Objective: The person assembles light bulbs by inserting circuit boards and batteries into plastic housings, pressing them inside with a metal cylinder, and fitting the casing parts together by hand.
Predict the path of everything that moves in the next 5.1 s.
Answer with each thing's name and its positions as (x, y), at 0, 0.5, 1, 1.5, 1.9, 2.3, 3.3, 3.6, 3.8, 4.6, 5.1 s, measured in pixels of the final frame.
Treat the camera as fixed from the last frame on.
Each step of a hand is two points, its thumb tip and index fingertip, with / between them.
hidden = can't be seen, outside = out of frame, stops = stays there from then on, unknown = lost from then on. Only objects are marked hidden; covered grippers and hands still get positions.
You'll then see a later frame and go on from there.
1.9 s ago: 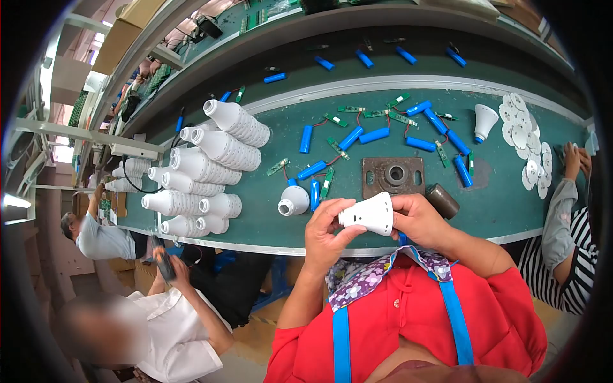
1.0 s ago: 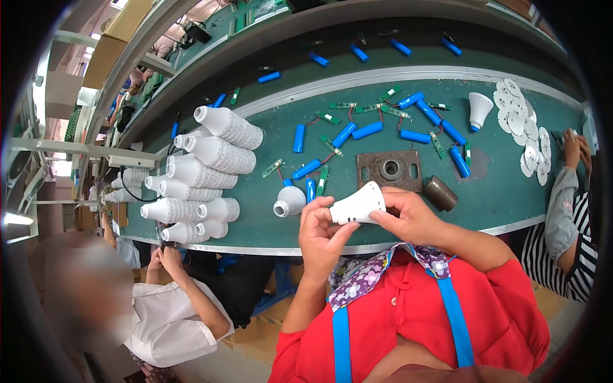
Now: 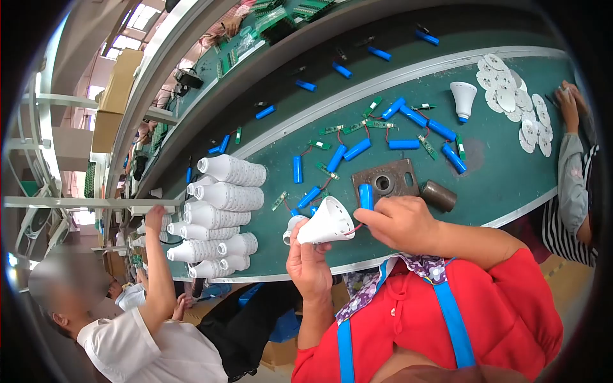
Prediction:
white plastic bulb housing: (328, 222) (339, 226) (348, 224) (346, 230) (364, 235) (386, 176) (379, 179) stops
blue battery with circuit board: (366, 196) (359, 214) (361, 227) (345, 226) (366, 233) (384, 181) (381, 182) (381, 181) stops
left hand: (304, 242)/(306, 223) (319, 239)/(322, 219) (331, 236)/(335, 222) (329, 238)/(335, 221) (348, 235)/(348, 220) (370, 187)/(375, 178) (375, 180)/(375, 171) stops
right hand: (373, 231)/(362, 218) (376, 246)/(368, 240) (376, 239)/(364, 221) (375, 244)/(364, 230) (387, 244)/(378, 231) (405, 192)/(402, 183) (385, 156)/(379, 145) (387, 163)/(383, 152) (384, 156)/(382, 155) (378, 175)/(375, 168) (376, 176)/(376, 169)

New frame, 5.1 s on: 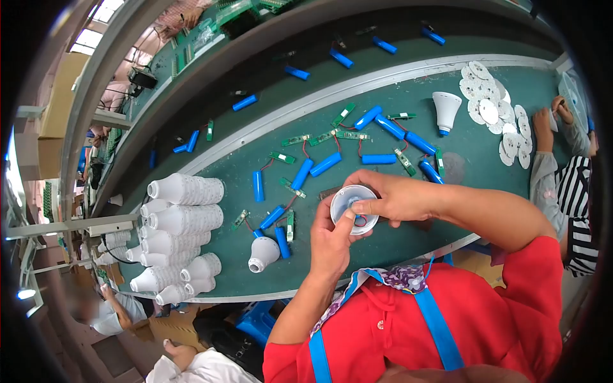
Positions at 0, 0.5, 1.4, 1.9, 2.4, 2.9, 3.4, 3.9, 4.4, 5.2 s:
white plastic bulb housing: (354, 210) (353, 197) (364, 192) (361, 189) (361, 193) (315, 171) (469, 136) (489, 123) (484, 134) (484, 134)
metal cylinder: (421, 224) (410, 217) (357, 229) (359, 217) (426, 212) (412, 216) stops
blue battery with circuit board: (434, 36) (434, 36) (434, 36) (434, 36) (434, 36) (434, 36) (434, 36) (434, 36) (453, 22) (412, 12)
blue battery with circuit board: (385, 46) (385, 46) (385, 46) (385, 46) (385, 46) (385, 46) (385, 46) (385, 46) (385, 46) (398, 17)
blue battery with circuit board: (342, 58) (342, 58) (342, 58) (342, 58) (342, 58) (342, 58) (342, 58) (342, 58) (342, 58) (307, 56)
left hand: (351, 210)/(347, 195) (363, 233)/(349, 200) (360, 221)/(341, 196) (360, 222)/(342, 198) (353, 217)/(342, 198) (328, 197)/(327, 173) (483, 158)/(471, 145) (457, 113)/(441, 87) (413, 73)/(405, 53) (321, 70)/(312, 60)
right hand: (355, 210)/(351, 195) (416, 232)/(417, 204) (367, 242)/(354, 224) (369, 235)/(357, 215) (434, 220)/(432, 200) (418, 227)/(424, 204) (479, 153)/(499, 132) (499, 111)/(514, 95) (449, 35)/(449, 25) (402, 32)/(406, 27)

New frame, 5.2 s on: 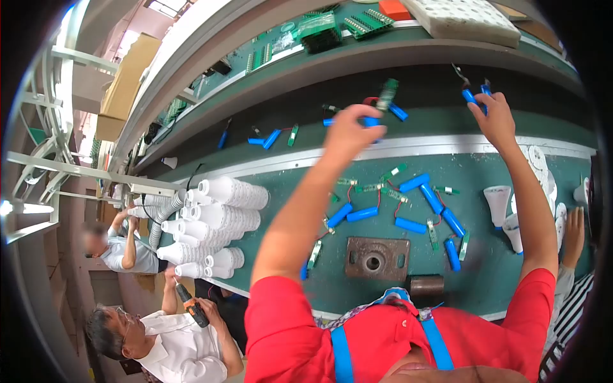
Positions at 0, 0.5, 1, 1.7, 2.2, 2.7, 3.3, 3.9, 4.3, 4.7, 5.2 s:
blue battery with circuit board: (487, 91) (367, 158) (314, 166) (299, 177) (302, 211) (329, 289) (311, 289) (311, 296) stops
blue battery with circuit board: (470, 99) (354, 177) (308, 181) (298, 207) stops
blue battery with circuit board: (371, 122) (280, 204) (284, 220) (286, 226) stops
blue battery with circuit board: (397, 112) (397, 112) (397, 112) (397, 112) (397, 112) (397, 112) (397, 112) (401, 124) (348, 261) (338, 316) (350, 319)
left hand: (382, 131)/(377, 117) (284, 213)/(281, 204) (281, 222)/(273, 213) (275, 231)/(269, 221) (280, 221)/(298, 222) (325, 280)/(330, 276) (317, 287)/(308, 275) (332, 232)/(330, 215) (311, 238)/(324, 225) (286, 303)/(305, 279) (283, 296)/(254, 278)
right hand: (472, 105)/(478, 99) (351, 198)/(355, 184) (304, 198)/(309, 189) (287, 207)/(292, 198) (305, 236)/(292, 231) (373, 245)/(368, 229) (449, 135)/(453, 126) (397, 131)/(399, 118) (347, 277)/(337, 265) (311, 303)/(313, 307) (328, 303)/(328, 306)

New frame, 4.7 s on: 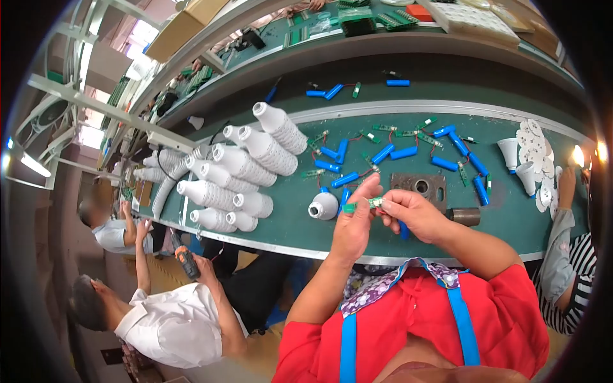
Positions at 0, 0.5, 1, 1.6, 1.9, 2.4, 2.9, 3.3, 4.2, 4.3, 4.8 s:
white plastic bulb housing: (323, 207) (323, 207) (326, 212) (371, 222) (379, 224) (379, 222) (380, 226) (377, 220) (367, 209) (352, 203) (363, 204)
blue battery with circuit board: (403, 228) (413, 233) (402, 234) (409, 245) (412, 250) (409, 243) (410, 245) (404, 238) (392, 224) (377, 218) (388, 195)
left hand: (361, 199)/(374, 180) (335, 221)/(306, 197) (304, 218)/(308, 204) (360, 232)/(346, 208) (370, 234)/(356, 209) (371, 232)/(359, 209) (371, 233)/(362, 211) (367, 231)/(353, 218) (343, 216)/(349, 202) (328, 213)/(334, 194) (343, 214)/(349, 207)
right hand: (384, 202)/(380, 214) (397, 206)/(395, 212) (387, 203)/(382, 204) (393, 231)/(392, 220) (392, 232)/(387, 233) (393, 225)/(387, 233) (394, 226)/(382, 228) (393, 231)/(380, 222) (391, 231)/(394, 207) (400, 216)/(396, 212) (397, 211)/(392, 197)

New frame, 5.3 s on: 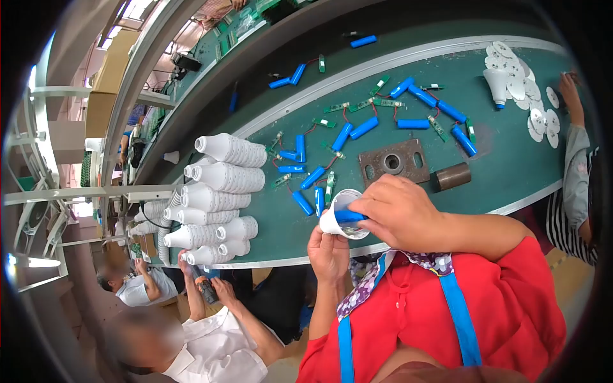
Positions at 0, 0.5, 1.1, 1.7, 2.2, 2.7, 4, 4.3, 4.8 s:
white plastic bulb housing: (343, 215) (336, 234) (371, 206) (380, 158) (390, 157) stops
blue battery with circuit board: (350, 216) (334, 223) (373, 204) (384, 177) (391, 158) stops
left hand: (327, 232)/(328, 218) (312, 230)/(323, 217) (354, 212)/(355, 197) (376, 162)/(384, 145) (385, 156)/(385, 144) (386, 156)/(385, 143) (385, 157)/(385, 141) (383, 157)/(384, 144) (402, 176)/(388, 153)
right hand: (368, 224)/(358, 210) (361, 235)/(347, 220) (391, 216)/(391, 204) (399, 166)/(394, 157) (400, 113)/(395, 105) (406, 134)/(398, 124) (384, 151)/(379, 149) (401, 163)/(398, 133) (454, 188)/(444, 164)

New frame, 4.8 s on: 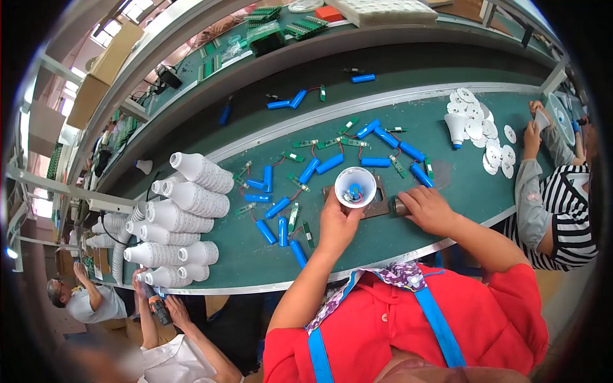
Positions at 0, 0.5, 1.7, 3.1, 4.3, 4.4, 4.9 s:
metal cylinder: (400, 206) (373, 181) (410, 186) (408, 204) stops
white plastic bulb housing: (355, 188) (355, 187) (357, 189) hidden (451, 156) stops
blue battery with circuit board: (354, 191) (354, 192) (355, 191) hidden (454, 155) stops
blue battery with circuit board: (363, 79) (363, 79) (363, 79) (363, 79) (374, 217) (374, 227) (353, 262)
white plastic bulb housing: hidden hidden hidden hidden (209, 281) (209, 281) (232, 264)
left hand: (365, 207)/(353, 186) (361, 204)/(350, 186) (357, 201)/(347, 185) (387, 188)/(383, 169) (328, 205)/(334, 197) (322, 223)/(330, 215) (235, 262)/(218, 255)
right hand: (411, 218)/(403, 197) (374, 197)/(366, 169) (409, 196)/(407, 170) (442, 118)/(451, 91) (352, 190)/(352, 190) (350, 212)/(353, 212) (333, 232)/(332, 238)

